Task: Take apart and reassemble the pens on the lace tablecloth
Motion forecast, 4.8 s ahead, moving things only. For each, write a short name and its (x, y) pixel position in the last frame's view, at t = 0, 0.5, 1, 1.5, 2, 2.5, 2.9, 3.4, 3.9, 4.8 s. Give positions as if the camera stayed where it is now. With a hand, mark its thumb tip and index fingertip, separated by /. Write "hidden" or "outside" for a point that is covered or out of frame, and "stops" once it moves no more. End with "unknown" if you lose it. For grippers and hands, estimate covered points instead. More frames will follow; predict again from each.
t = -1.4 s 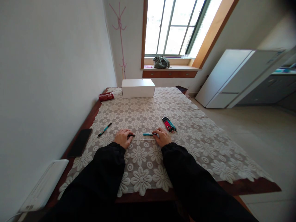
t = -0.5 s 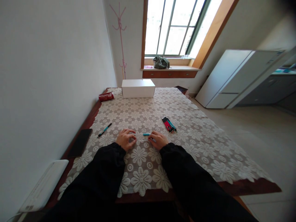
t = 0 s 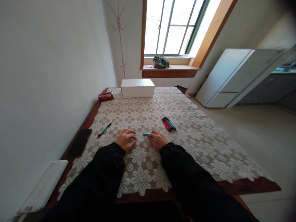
black pen grip section: hidden hidden hidden hidden hidden hidden (131, 135) (133, 137) (135, 137) (136, 138)
left hand: (136, 141)/(136, 141) (136, 141)/(136, 141) (136, 141)/(136, 141) (136, 141)/(136, 141) (137, 141)/(136, 141) (138, 141)/(138, 141) (131, 137)/(133, 132) (134, 138)/(136, 137) (135, 140)/(137, 138) (137, 141)/(139, 139)

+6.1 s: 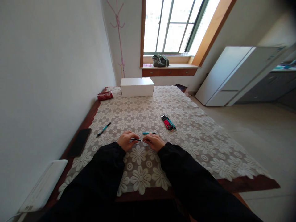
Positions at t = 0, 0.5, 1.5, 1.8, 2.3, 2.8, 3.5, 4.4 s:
teal and black pen: (147, 133) (147, 133) (148, 134) (148, 134) (143, 136) stops
black pen grip section: (136, 139) (134, 136) (132, 135) (132, 135) (135, 137) hidden hidden hidden
thin white pen refill: (142, 141) (142, 137) (140, 135) (140, 135) hidden hidden hidden hidden
left hand: (138, 142)/(139, 140) (136, 138)/(138, 137) (133, 137)/(134, 135) (133, 137)/(134, 135) (136, 139)/(137, 137) (136, 140)/(138, 139) (137, 141)/(139, 139) (135, 136)/(134, 140)
right hand: (145, 141)/(143, 142) (146, 139)/(145, 138) (151, 135)/(150, 135) (151, 135)/(150, 135) (147, 138)/(146, 137) (146, 139)/(145, 139) stops

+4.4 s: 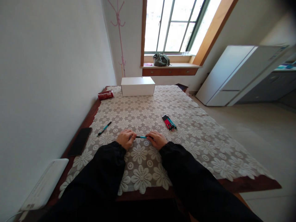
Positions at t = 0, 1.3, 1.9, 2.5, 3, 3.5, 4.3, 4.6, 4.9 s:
left hand: (136, 135)/(135, 139) (135, 135)/(135, 133) (135, 134)/(135, 135) (135, 134)/(135, 136) (135, 135)/(135, 137) (134, 135)/(135, 132) (134, 132)/(132, 139) stops

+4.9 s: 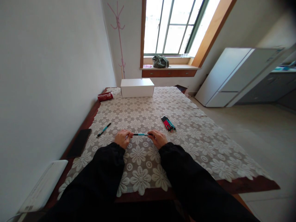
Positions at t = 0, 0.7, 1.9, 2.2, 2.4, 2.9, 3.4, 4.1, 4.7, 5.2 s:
teal and black pen: (141, 134) (143, 134) (142, 136) (155, 126) (163, 125) stops
teal and black pen: (104, 129) (104, 129) (104, 129) (104, 129) (105, 129) (108, 128) (127, 134) (139, 139) stops
left hand: (133, 134)/(131, 138) (134, 137)/(134, 138) (133, 134)/(132, 136) (124, 129)/(123, 127) (114, 127)/(112, 124) (108, 130)/(109, 127) (129, 131)/(127, 125) (138, 141)/(134, 139) (134, 139)/(134, 138) (134, 138)/(134, 138)
right hand: (148, 135)/(147, 136) (150, 134)/(149, 134) (149, 137)/(149, 137) (160, 131)/(161, 133) (165, 129)/(168, 133) (166, 131)/(170, 135) (156, 132)/(159, 138) (147, 141)/(147, 141) stops

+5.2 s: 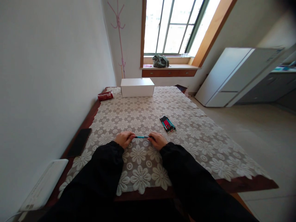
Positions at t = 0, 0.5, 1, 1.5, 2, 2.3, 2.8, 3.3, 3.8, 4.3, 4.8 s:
teal and black pen: (140, 137) (141, 137) (140, 137) (140, 138) (140, 138) (140, 138) (141, 138) (144, 136) (148, 135) (148, 132) (149, 132)

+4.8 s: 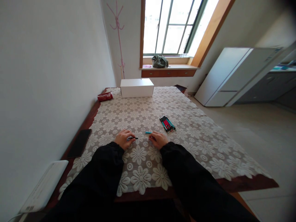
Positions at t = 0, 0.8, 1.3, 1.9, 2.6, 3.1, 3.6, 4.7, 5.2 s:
left hand: (135, 140)/(135, 138) (130, 136)/(131, 135) (135, 139)/(134, 137) (135, 139)/(135, 139) (136, 141)/(135, 140) (136, 141)/(135, 140) (135, 140)/(135, 139) (136, 139)/(135, 140) (135, 138)/(135, 138)

